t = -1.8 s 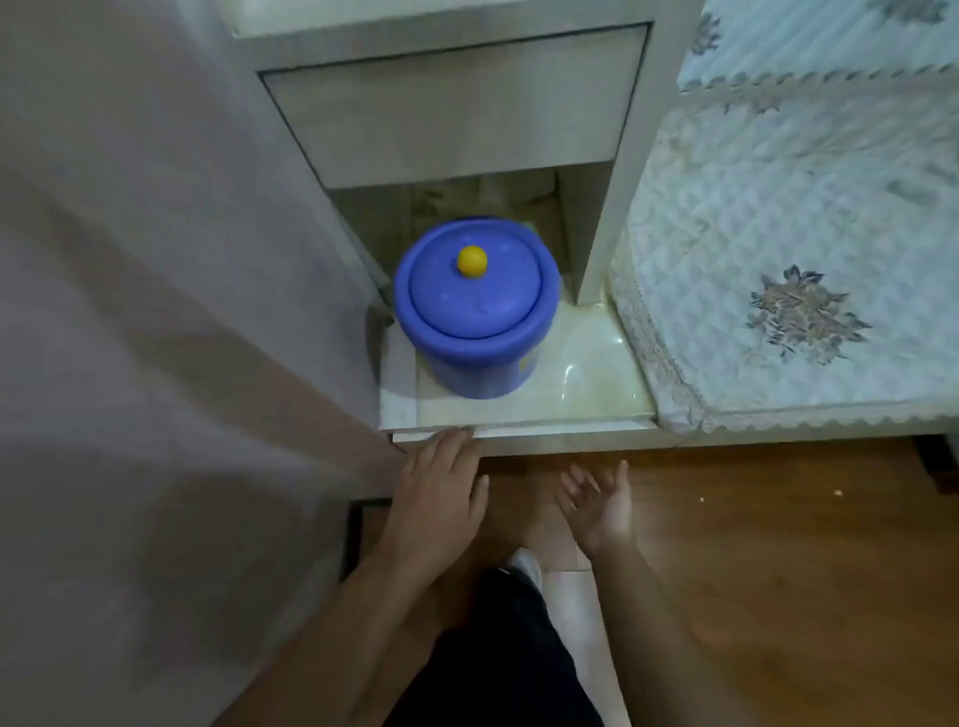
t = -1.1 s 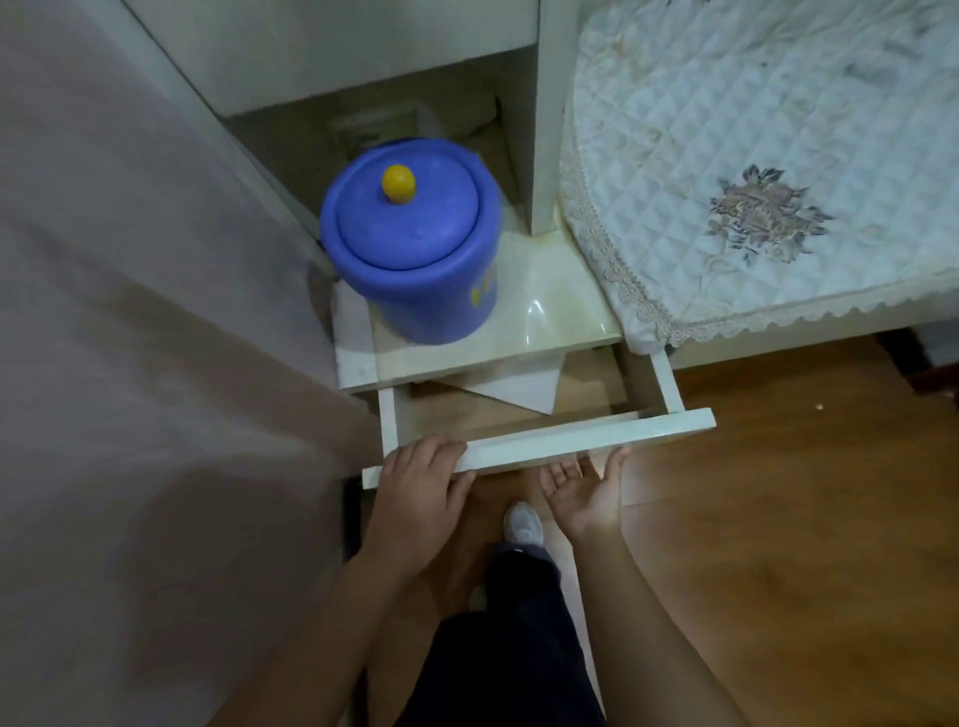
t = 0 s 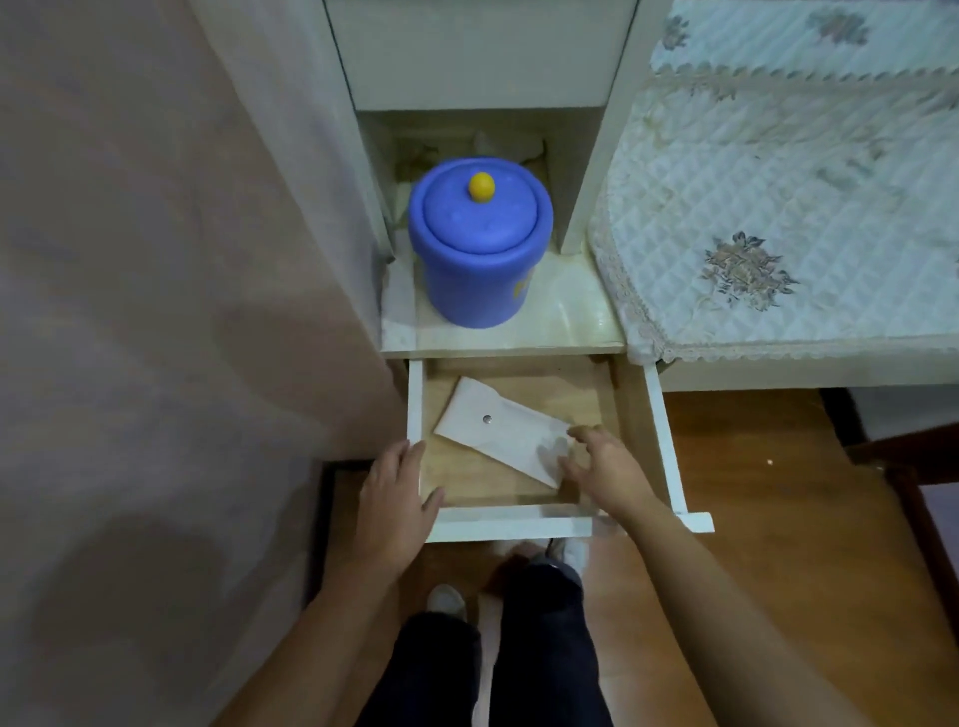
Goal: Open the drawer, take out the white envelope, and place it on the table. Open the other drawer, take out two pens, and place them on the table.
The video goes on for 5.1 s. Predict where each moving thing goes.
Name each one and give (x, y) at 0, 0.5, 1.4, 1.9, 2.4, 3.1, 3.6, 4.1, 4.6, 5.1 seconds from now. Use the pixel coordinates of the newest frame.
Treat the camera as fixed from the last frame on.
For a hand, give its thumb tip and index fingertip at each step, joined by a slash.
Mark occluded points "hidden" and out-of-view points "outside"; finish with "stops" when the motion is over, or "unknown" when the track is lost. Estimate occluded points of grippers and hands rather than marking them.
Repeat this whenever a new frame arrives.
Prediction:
white wooden drawer: (542, 522) (552, 520) (532, 437) (526, 375) (547, 349) (547, 349) (547, 349) hidden hidden hidden
white envelope pouch with snap: (505, 430) (497, 434) (669, 380) (647, 357) (710, 375) (776, 249) (752, 240) stops
left hand: (443, 482)/(421, 439) (455, 504)/(422, 448) (432, 462)/(420, 380) (434, 408)/(418, 352) (442, 392)/(420, 354) (657, 347)/(647, 326) (759, 299)/(727, 300) (939, 385)/(933, 379) outside outside
right hand: (557, 454)/(569, 430) (545, 449)/(548, 428) (681, 434)/(678, 422) (653, 407)/(650, 398) (720, 427)/(713, 420) (810, 277)/(800, 279) (925, 377)/(921, 378) outside outside outside

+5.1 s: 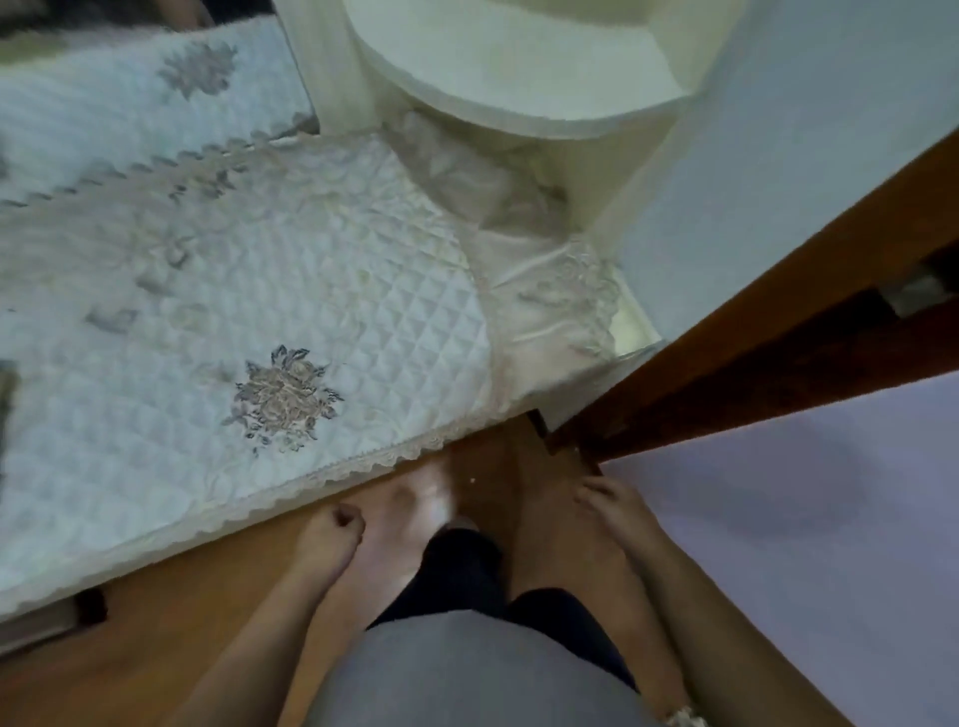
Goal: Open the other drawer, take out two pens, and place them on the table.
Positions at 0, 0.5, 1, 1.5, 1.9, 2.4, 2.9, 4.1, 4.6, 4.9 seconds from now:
white wooden drawer: (531, 398) (531, 398) (543, 412) (560, 490) (557, 493) (587, 543) stops
thin silver makeup pen: hidden hidden hidden (471, 511) (471, 511) (471, 511) (471, 511) (473, 535) (292, 467) (262, 391)
black makeup pen: hidden hidden hidden (506, 469) (506, 469) (506, 469) (526, 513) (595, 473) (405, 378) (351, 317)
left hand: (358, 516)/(367, 528) (432, 440)/(401, 426) (431, 441)/(402, 423) (456, 535)/(419, 512) (454, 539)/(429, 512) (462, 589)/(435, 555) (459, 576)/(435, 551) (464, 522)/(468, 532) (280, 448)/(280, 445) (248, 367)/(244, 368)
right hand: (577, 489)/(569, 481) (549, 393)/(521, 402) (567, 397)/(537, 418) (606, 486)/(581, 499) (582, 488)/(578, 474) (566, 527)/(581, 540) (521, 523)/(526, 518) (584, 486)/(580, 480) (408, 390)/(408, 383) (352, 329)/(360, 327)

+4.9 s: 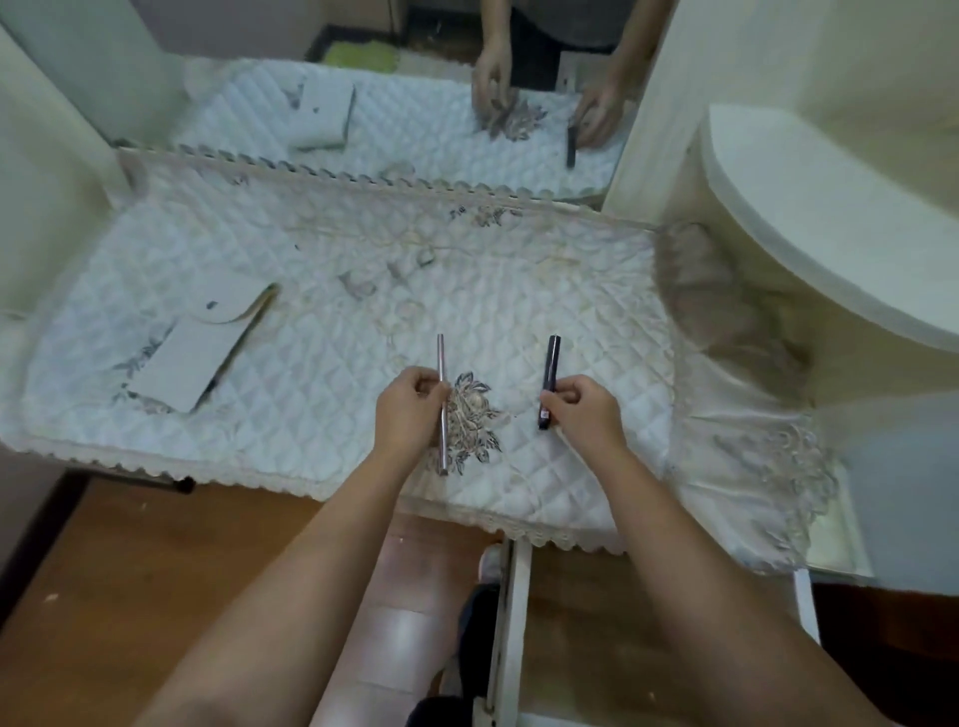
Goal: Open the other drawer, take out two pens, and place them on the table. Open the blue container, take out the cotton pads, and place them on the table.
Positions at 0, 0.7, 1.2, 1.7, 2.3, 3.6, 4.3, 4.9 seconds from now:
white wooden drawer: (644, 690) (644, 690) (646, 719) (646, 661) (652, 555) (626, 595) hidden hidden
left hand: (445, 380)/(440, 377) (524, 697)/(505, 641) outside (521, 696)/(478, 610) (507, 556)/(503, 506) outside outside outside
right hand: (543, 390)/(548, 392) (651, 664)/(655, 637) outside outside/(730, 705) (674, 569)/(677, 554) (506, 685)/(509, 651) outside outside

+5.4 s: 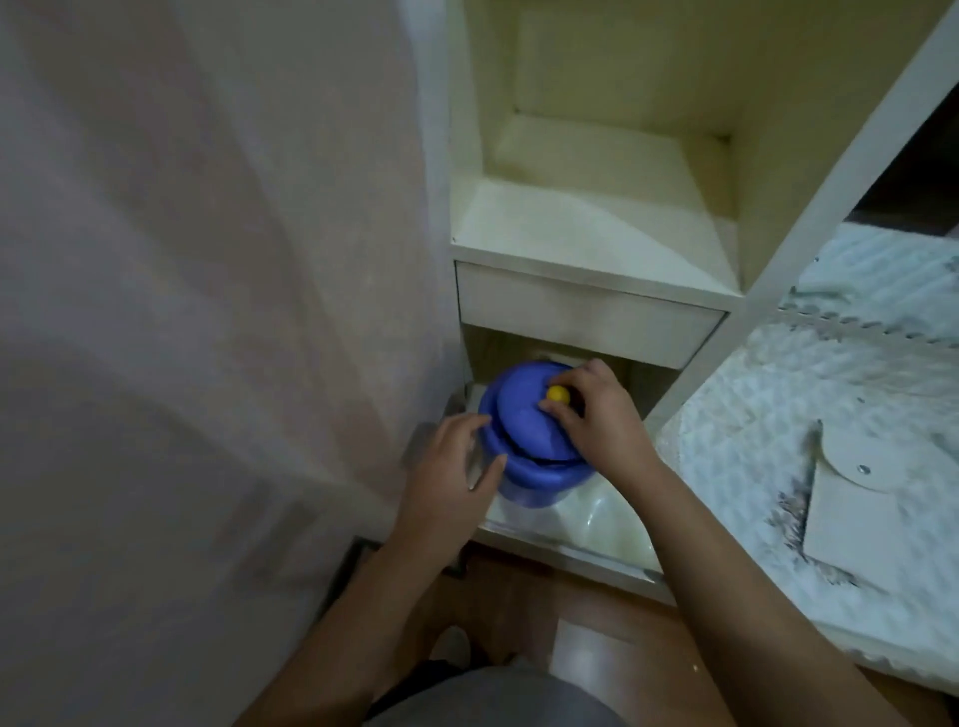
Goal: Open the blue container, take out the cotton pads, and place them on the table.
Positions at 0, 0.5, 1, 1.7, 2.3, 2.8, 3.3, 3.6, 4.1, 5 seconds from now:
blue lid with yellow knob: (542, 411) (651, 453) (669, 467) (672, 476) (737, 549) (929, 586) (868, 505) (719, 474) (542, 410) (534, 417)
white round powder compact: hidden (556, 414) (564, 421) (565, 416) (651, 473) (752, 468) (765, 485) hidden hidden (754, 484)
left hand: (508, 448)/(490, 419) (545, 429)/(542, 389) (569, 448)/(572, 388) (572, 431)/(568, 400) (634, 476)/(648, 447) (757, 479)/(754, 452) (770, 519)/(755, 491) (655, 484)/(618, 473) (581, 477)/(495, 429) (572, 480)/(494, 408)
right hand: (541, 398)/(550, 382) (666, 437)/(666, 436) (693, 451)/(683, 446) (699, 462)/(691, 455) (769, 542)/(746, 532) outside/(939, 573) (894, 490)/(881, 494) (733, 450)/(726, 444) (544, 406)/(538, 383) (541, 419)/(531, 387)

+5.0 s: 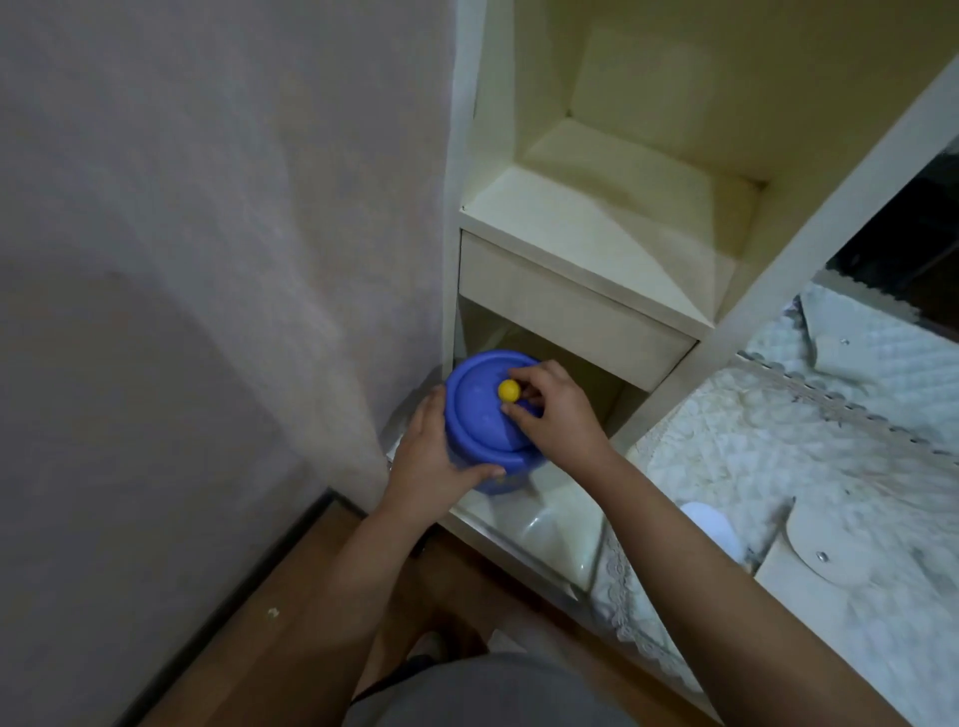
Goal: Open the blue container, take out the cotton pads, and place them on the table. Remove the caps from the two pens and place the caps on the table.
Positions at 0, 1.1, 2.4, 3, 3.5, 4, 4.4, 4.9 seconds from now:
left hand: (513, 466)/(465, 382) outside outside outside outside outside outside outside
right hand: (504, 404)/(506, 373) outside outside outside outside outside outside outside

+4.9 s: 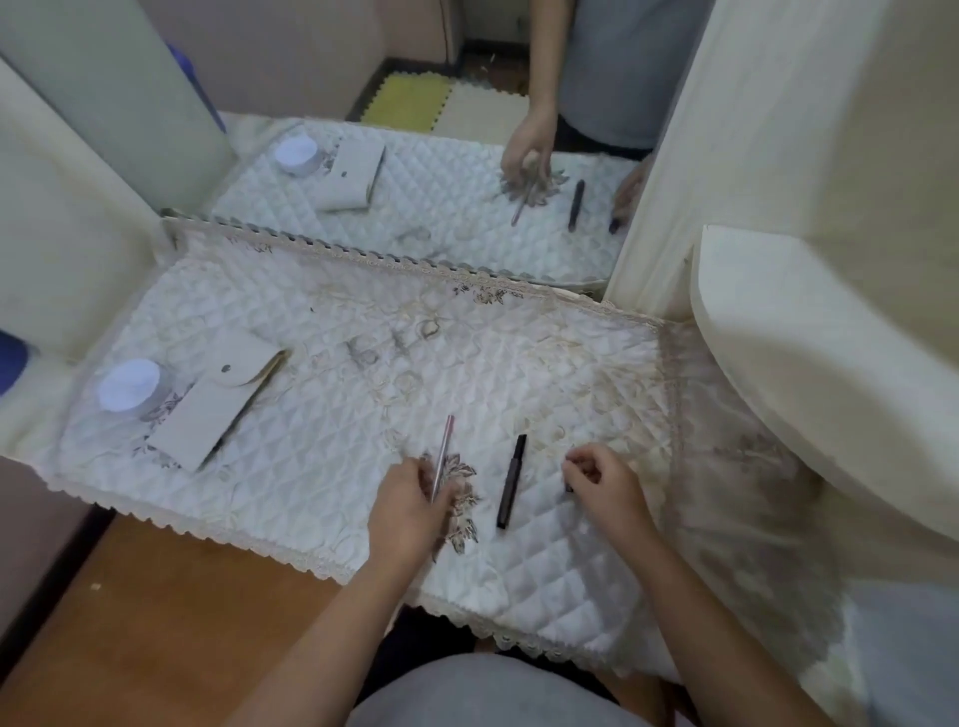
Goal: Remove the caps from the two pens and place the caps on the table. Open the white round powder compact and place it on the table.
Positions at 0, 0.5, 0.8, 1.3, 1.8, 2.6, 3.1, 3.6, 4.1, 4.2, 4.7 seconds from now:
thin silver makeup pen: (437, 472) (424, 464) (376, 475) (368, 464) (367, 470) (392, 451) (406, 460) stops
white round powder compact: (132, 387) (132, 387) (132, 387) (132, 387) (132, 387) (132, 387) (132, 387) (132, 387) (138, 386) (139, 386) (123, 369)
slim pinkish silver pen cap: hidden hidden hidden hidden (461, 397) (446, 449) (427, 458) (430, 451) stops
left hand: (456, 476)/(434, 475) (421, 473)/(416, 475) (362, 477)/(357, 476) (368, 456)/(345, 462) (374, 448)/(369, 461) (398, 432)/(390, 436) (337, 432)/(334, 431) (164, 400)/(154, 387) (146, 406)/(118, 361) (144, 406)/(127, 360) (117, 391)/(121, 324)
right hand: (564, 460)/(564, 459) (458, 440)/(454, 439) (384, 424)/(381, 434) (391, 422)/(373, 426) (436, 396)/(417, 398) (427, 447)/(425, 474) (417, 427)/(421, 438) (325, 421)/(320, 422) (153, 391)/(158, 385) (142, 390)/(150, 382) (73, 367)/(137, 347)

